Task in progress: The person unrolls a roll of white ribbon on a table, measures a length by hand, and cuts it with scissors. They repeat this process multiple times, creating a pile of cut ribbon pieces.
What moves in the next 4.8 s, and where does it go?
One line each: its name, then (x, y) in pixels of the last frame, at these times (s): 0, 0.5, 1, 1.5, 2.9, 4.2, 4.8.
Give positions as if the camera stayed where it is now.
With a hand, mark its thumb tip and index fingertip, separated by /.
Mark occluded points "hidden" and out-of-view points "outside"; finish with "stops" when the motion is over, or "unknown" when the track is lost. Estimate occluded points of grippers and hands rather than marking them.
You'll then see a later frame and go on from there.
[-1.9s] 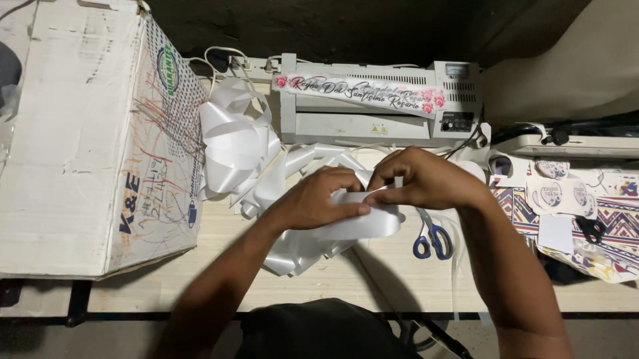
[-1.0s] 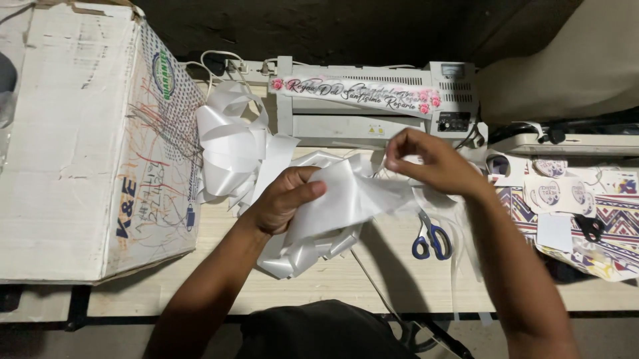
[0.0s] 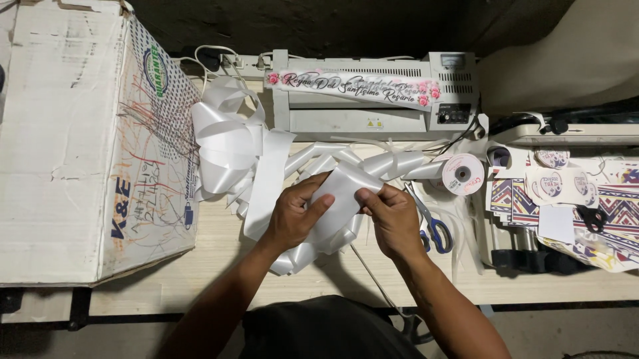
blue-handled scissors: (430, 221) (430, 221) (430, 221) (433, 212) (335, 241) (336, 244) (343, 241)
long white satin ribbon: (339, 202) (339, 203) (336, 203) (337, 204) (315, 217) stops
left hand: (333, 199)/(336, 175) (336, 199)/(334, 195) (333, 192)/(334, 189) (335, 191)/(337, 188) (321, 200)/(332, 185) (330, 201)/(338, 194) (331, 199)/(338, 196)
right hand: (364, 191)/(359, 193) (361, 194)/(357, 194) (390, 207)/(387, 208) (426, 240)/(440, 231) (359, 276)/(365, 262) (362, 283)/(361, 263) (362, 272)/(369, 265)

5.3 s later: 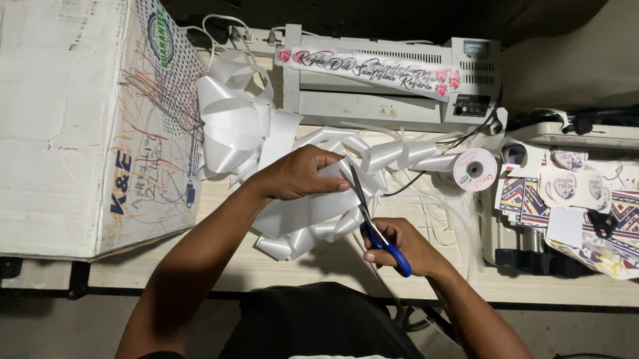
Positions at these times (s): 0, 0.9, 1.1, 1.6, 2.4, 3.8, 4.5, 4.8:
blue-handled scissors: (372, 228) (372, 224) (373, 225) (372, 224) (369, 228) (421, 208) (428, 243) (428, 243)
long white satin ribbon: (327, 203) (328, 203) (328, 204) (330, 205) (330, 209) (349, 196) (362, 192) (393, 190)
short white ribbon strip: hidden hidden hidden hidden hidden (306, 207) (317, 209) (347, 190)
left hand: (346, 187)/(356, 180) (351, 190)/(352, 186) (352, 192)/(353, 187) (353, 195)/(348, 189) (353, 201)/(345, 194) (335, 181)/(330, 185) (350, 178)/(348, 178) (331, 205)/(328, 189)
right hand: (365, 259)/(371, 248) (362, 252)/(369, 244) (363, 251)/(370, 246) (363, 254)/(369, 246) (361, 254)/(367, 249) (420, 231)/(432, 217) (357, 204)/(363, 189) (424, 156)/(421, 164)

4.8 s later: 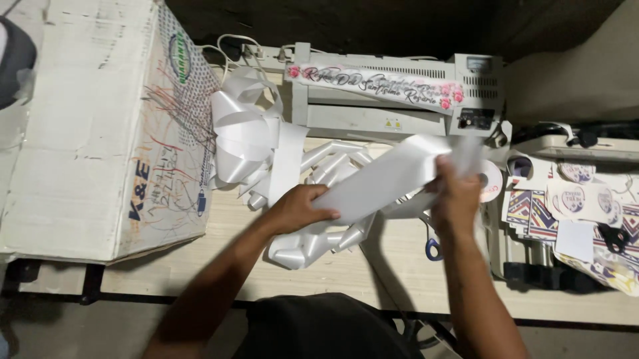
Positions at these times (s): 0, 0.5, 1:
long white satin ribbon: (399, 194) (344, 200) (343, 197)
short white ribbon strip: (354, 194) (253, 88) (242, 88)
left hand: (338, 208)/(336, 194) (239, 82)/(228, 77) (233, 83)/(226, 87)
right hand: (429, 162)/(426, 170) (413, 168)/(411, 162) (398, 172)/(397, 167)

